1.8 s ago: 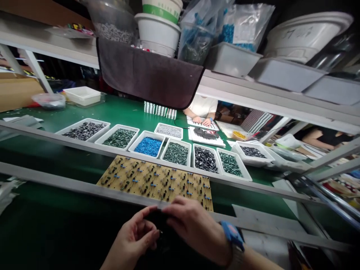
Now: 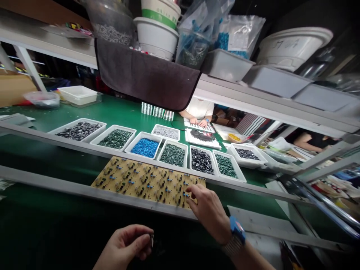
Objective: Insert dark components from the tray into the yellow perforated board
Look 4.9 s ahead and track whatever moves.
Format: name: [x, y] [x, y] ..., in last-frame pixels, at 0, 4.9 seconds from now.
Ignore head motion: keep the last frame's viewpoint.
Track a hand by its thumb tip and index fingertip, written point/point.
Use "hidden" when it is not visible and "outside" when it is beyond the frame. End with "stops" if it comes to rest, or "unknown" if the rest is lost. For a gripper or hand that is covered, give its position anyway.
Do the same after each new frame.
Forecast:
left hand: [153, 234]/[154, 234] [129, 213]/[148, 219]
right hand: [187, 201]/[183, 199] [176, 181]/[174, 182]

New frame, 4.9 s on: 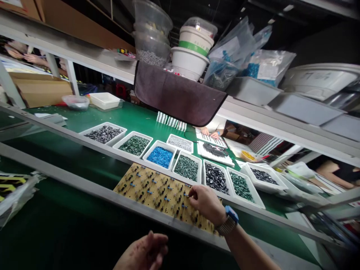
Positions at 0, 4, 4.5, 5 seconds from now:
right hand: [194, 197]/[191, 197] [179, 181]/[177, 182] [179, 180]/[177, 181] [151, 234]/[151, 237]

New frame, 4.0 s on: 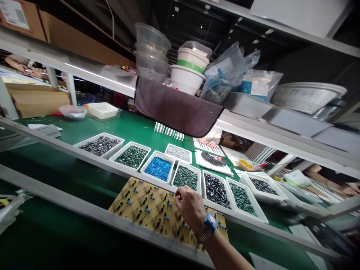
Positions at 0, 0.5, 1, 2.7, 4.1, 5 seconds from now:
small dark components: hidden hidden [147, 265] hidden outside hidden
right hand: [179, 196]/[177, 197] [178, 195]/[176, 196] [149, 267]/[149, 269] [175, 208]/[173, 207] outside [176, 222]/[173, 223]

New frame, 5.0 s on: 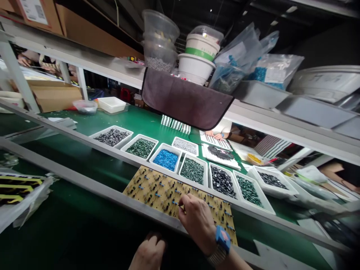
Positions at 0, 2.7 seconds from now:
left hand: [154, 247]/[164, 251] [131, 231]/[140, 233]
right hand: [184, 207]/[181, 208] [170, 177]/[168, 177]

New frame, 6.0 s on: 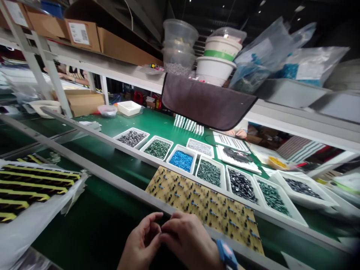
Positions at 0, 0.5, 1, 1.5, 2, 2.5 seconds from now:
right hand: [166, 233]/[163, 238] outside outside [222, 236]/[219, 233] [188, 201]/[185, 200] [185, 199]/[183, 199]

